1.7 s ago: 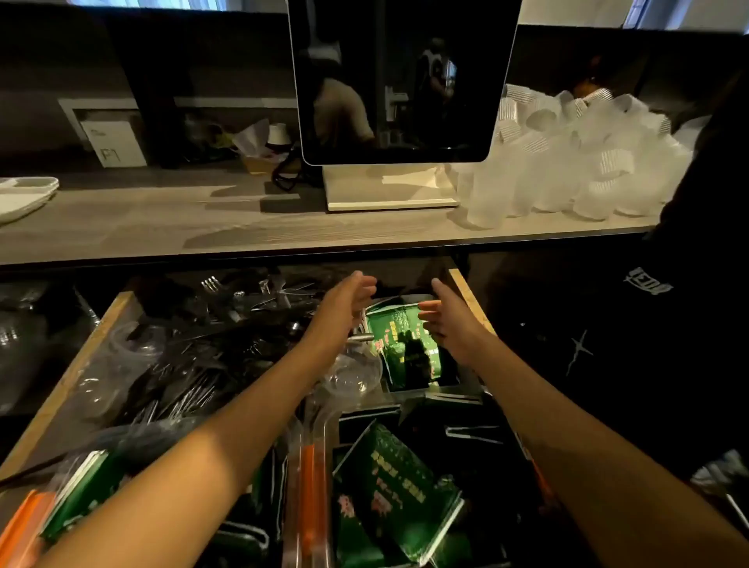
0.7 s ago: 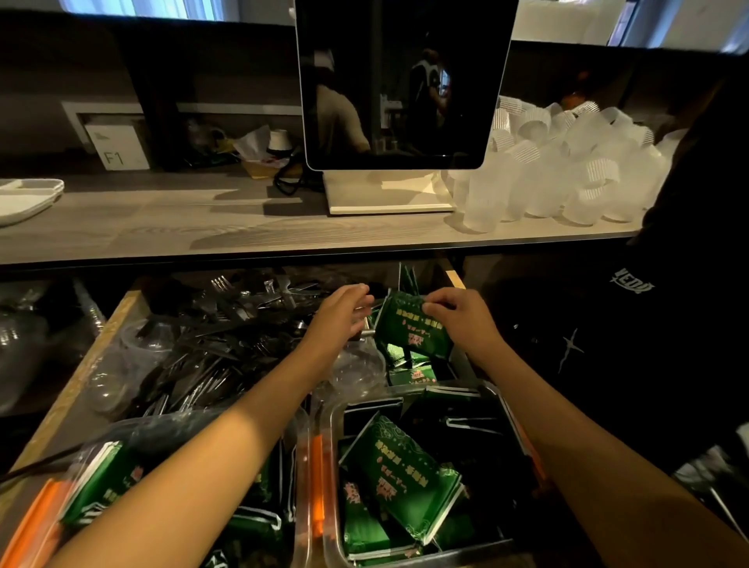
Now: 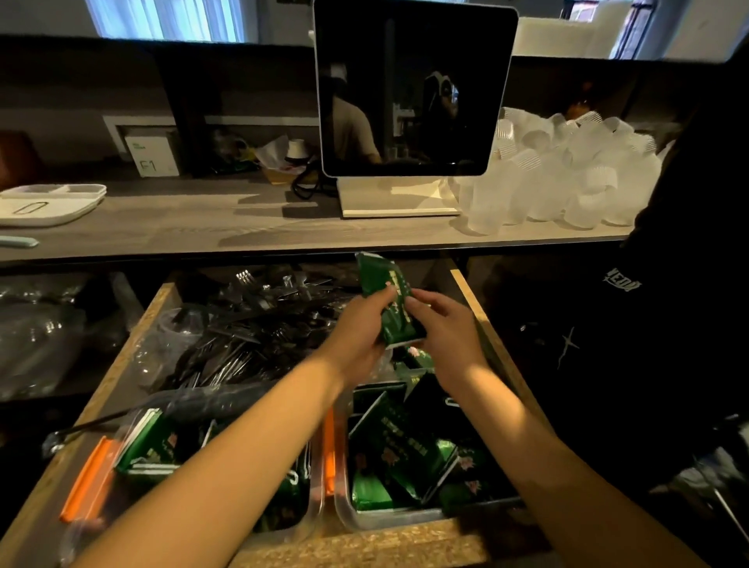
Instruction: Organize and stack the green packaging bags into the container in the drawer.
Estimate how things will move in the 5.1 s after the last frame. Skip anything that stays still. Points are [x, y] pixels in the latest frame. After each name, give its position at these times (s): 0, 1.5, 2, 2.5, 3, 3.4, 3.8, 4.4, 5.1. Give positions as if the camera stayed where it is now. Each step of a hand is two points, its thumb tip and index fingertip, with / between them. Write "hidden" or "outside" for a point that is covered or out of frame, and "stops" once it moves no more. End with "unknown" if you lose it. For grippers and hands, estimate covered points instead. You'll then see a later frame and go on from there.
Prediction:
stack of green packets: [390, 300] [196, 358] [228, 389] [194, 378] [205, 382] [204, 383] [210, 384] [221, 381] [166, 360]
green packet with yellow lettering: hidden [277, 473] [277, 473] [277, 473] [292, 469] [274, 465] [229, 322] [218, 365] hidden
left hand: [393, 290]/[410, 294] [199, 338]/[214, 334] [252, 378]/[266, 371] [218, 355]/[237, 361] [207, 350]/[247, 362] [204, 349]/[245, 358] [208, 345]/[249, 361] [238, 376]/[265, 368] [177, 336]/[212, 337]
right hand: [405, 303]/[401, 294] [313, 282]/[309, 264] [255, 332]/[249, 343] [283, 351]/[278, 359] [294, 466]/[306, 411] [285, 439]/[293, 430] [297, 287]/[296, 256] [265, 319]/[275, 305] [233, 352]/[227, 340]

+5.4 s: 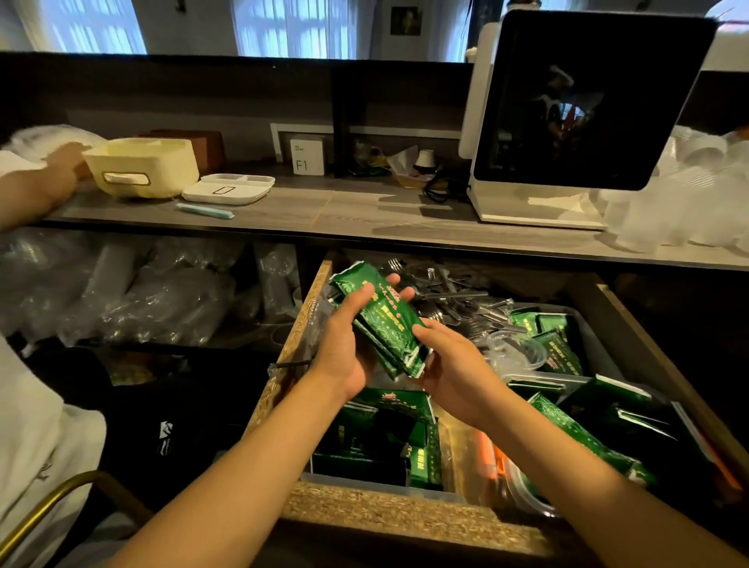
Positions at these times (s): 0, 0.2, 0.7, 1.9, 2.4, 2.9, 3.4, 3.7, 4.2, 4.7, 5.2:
stack of green packets: [380, 319] [397, 317] [423, 328] [352, 309] [352, 310] [381, 332] [391, 341] [399, 340] [419, 337] [383, 338] [342, 310]
folded green double packet: [392, 412] [392, 412] [392, 412] [386, 416] [427, 325] [442, 297] [426, 321] [412, 328] [421, 337] hidden hidden
left hand: [382, 290]/[392, 275] [404, 305]/[385, 271] [410, 310]/[406, 298] [364, 301]/[358, 294] [355, 300]/[355, 293] [368, 299]/[393, 314] [384, 301]/[404, 313] [400, 293]/[410, 302] [412, 324]/[420, 321] [402, 310]/[378, 313] [347, 294]/[338, 300]
right hand: [410, 326]/[391, 324] [424, 318]/[405, 321] [455, 301]/[454, 279] [383, 431]/[384, 399] [463, 307]/[453, 301] [481, 289]/[466, 273] [453, 307]/[443, 293] [426, 316]/[409, 311] [436, 314]/[420, 296] [408, 328]/[407, 302] [356, 431]/[366, 422]

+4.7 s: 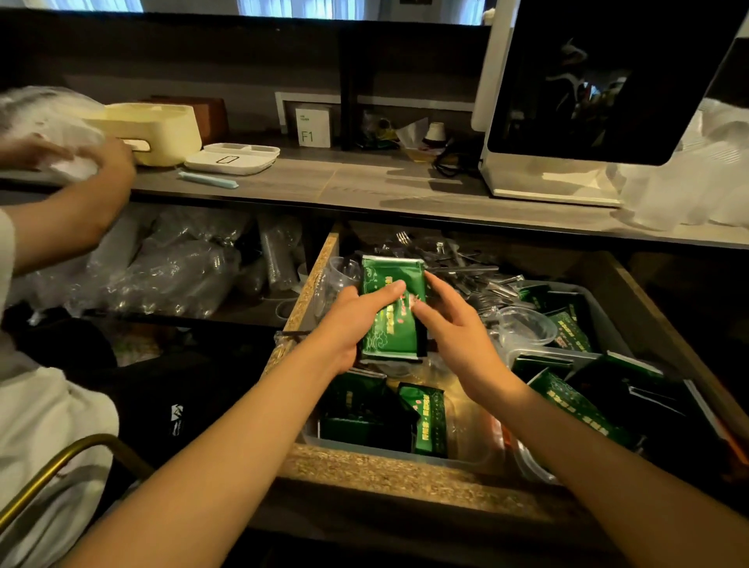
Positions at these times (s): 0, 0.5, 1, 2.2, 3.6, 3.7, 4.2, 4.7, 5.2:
stack of green packets: [392, 308] [350, 280] [350, 267] [413, 294] [369, 273] [369, 273] [357, 268] [405, 311] [406, 302]
green packet with yellow lettering: [353, 396] [353, 395] [428, 324] [414, 290] hidden hidden hidden hidden hidden
folded green double packet: [363, 433] [363, 433] [363, 433] [363, 433] [375, 408] [380, 398] [464, 307] [452, 273] [454, 263]
left hand: [413, 279]/[387, 284] [356, 263]/[346, 270] [355, 245]/[344, 258] [422, 277]/[412, 277] [371, 261]/[375, 263] [368, 260]/[376, 262] [354, 250]/[364, 253] [390, 265]/[416, 290] [422, 273]/[389, 281]
right hand: [418, 298]/[417, 271] [362, 401]/[372, 393] [431, 294]/[427, 300] [437, 271]/[425, 254] [388, 401]/[394, 396] [400, 375]/[401, 366] [494, 272]/[491, 276] [499, 266]/[490, 274] [490, 253]/[497, 226]

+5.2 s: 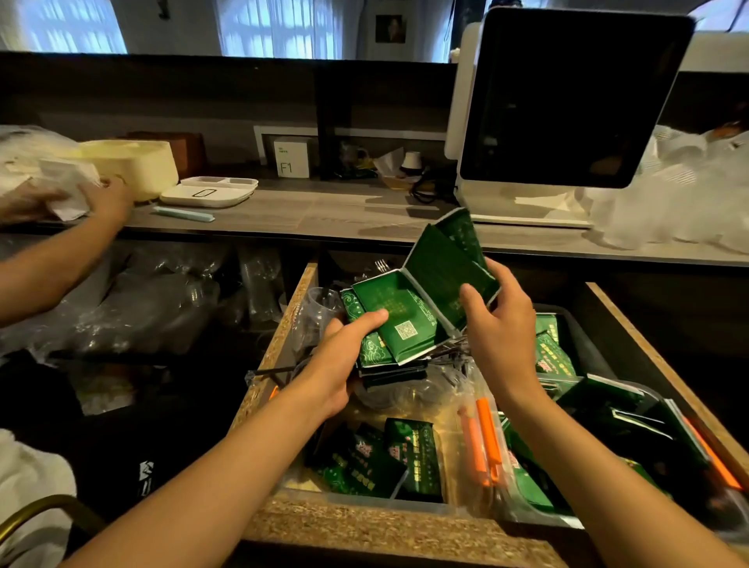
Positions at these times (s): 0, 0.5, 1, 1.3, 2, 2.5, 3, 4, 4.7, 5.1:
stack of green packets: [384, 334] [378, 326] [389, 321] [382, 323] [391, 320] [379, 320] [337, 297] [349, 303] [371, 318] [394, 332]
folded green double packet: [428, 293] [385, 305] [405, 306] hidden hidden hidden hidden hidden hidden hidden
green packet with yellow lettering: [360, 465] [360, 465] [360, 465] [360, 465] [360, 465] [360, 465] [356, 463] [457, 261] [375, 304] [393, 327]
left hand: [396, 305]/[367, 312] [386, 280]/[391, 302] [403, 295]/[383, 314] [399, 309]/[398, 310] [404, 313]/[418, 309] [398, 309]/[400, 311] [343, 277]/[349, 284] [358, 279]/[360, 293] [377, 287]/[366, 307] [394, 320]/[414, 326]
right hand: [464, 282]/[469, 254] [412, 304]/[391, 290] [415, 309]/[424, 317] [401, 321]/[389, 311] [412, 299]/[404, 275] [400, 312]/[394, 284] [372, 451]/[384, 444] [475, 284]/[469, 272] [394, 322]/[398, 294] [410, 299]/[406, 285]

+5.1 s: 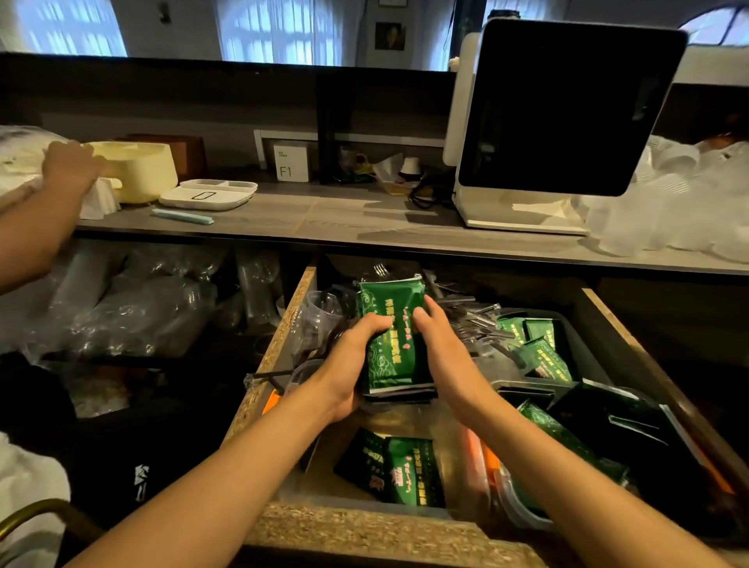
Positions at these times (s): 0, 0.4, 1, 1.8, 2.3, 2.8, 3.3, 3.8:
stack of green packets: [393, 336] [391, 335] [364, 313] [352, 307] [369, 319] [371, 324] [385, 327] [366, 311]
green packet with yellow lettering: [413, 472] [413, 472] [413, 472] [405, 420] [461, 276] [422, 298] [384, 320] hidden
left hand: [393, 324]/[412, 330] [401, 309]/[405, 321] [376, 294]/[372, 301] [355, 289]/[359, 291] [382, 293]/[364, 306] [377, 285]/[348, 309] [399, 314]/[399, 308] [379, 294]/[379, 296]
right hand: [409, 304]/[405, 290] [398, 312]/[383, 290] [427, 308]/[395, 332] [401, 403]/[401, 386] [484, 282]/[497, 266] [431, 303]/[443, 274] [396, 311]/[407, 278] [433, 297]/[399, 302]

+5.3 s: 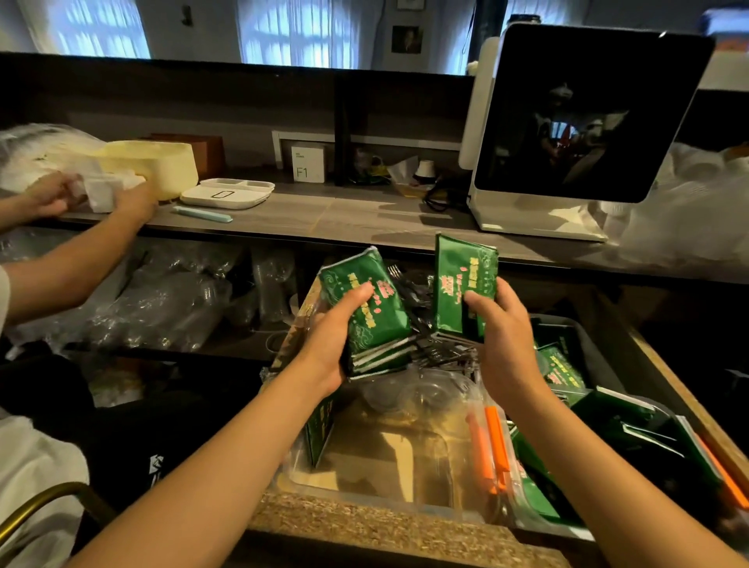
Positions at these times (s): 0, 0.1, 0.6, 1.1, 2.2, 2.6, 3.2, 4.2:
stack of green packets: [367, 312] [379, 318] [400, 332] [396, 329] [232, 353] [325, 337] [393, 353] [411, 341]
green packet with yellow lettering: [466, 288] [443, 292] [400, 319] [394, 315] hidden hidden hidden hidden
green packet with yellow lettering: [318, 430] [318, 430] [318, 430] [318, 430] [303, 432] [381, 305] [408, 325] [415, 319]
left hand: [381, 287]/[377, 294] [395, 288]/[378, 303] [414, 312]/[416, 316] [414, 315]/[419, 316] [238, 329]/[262, 337] [210, 217]/[199, 242] [401, 302]/[405, 333] [414, 306]/[429, 321]
right hand: [461, 294]/[457, 275] [442, 299]/[437, 279] [405, 319]/[396, 287] [413, 304]/[420, 273] [299, 405]/[307, 402] [416, 283]/[400, 282] [424, 338]/[399, 337] [423, 326]/[404, 333]

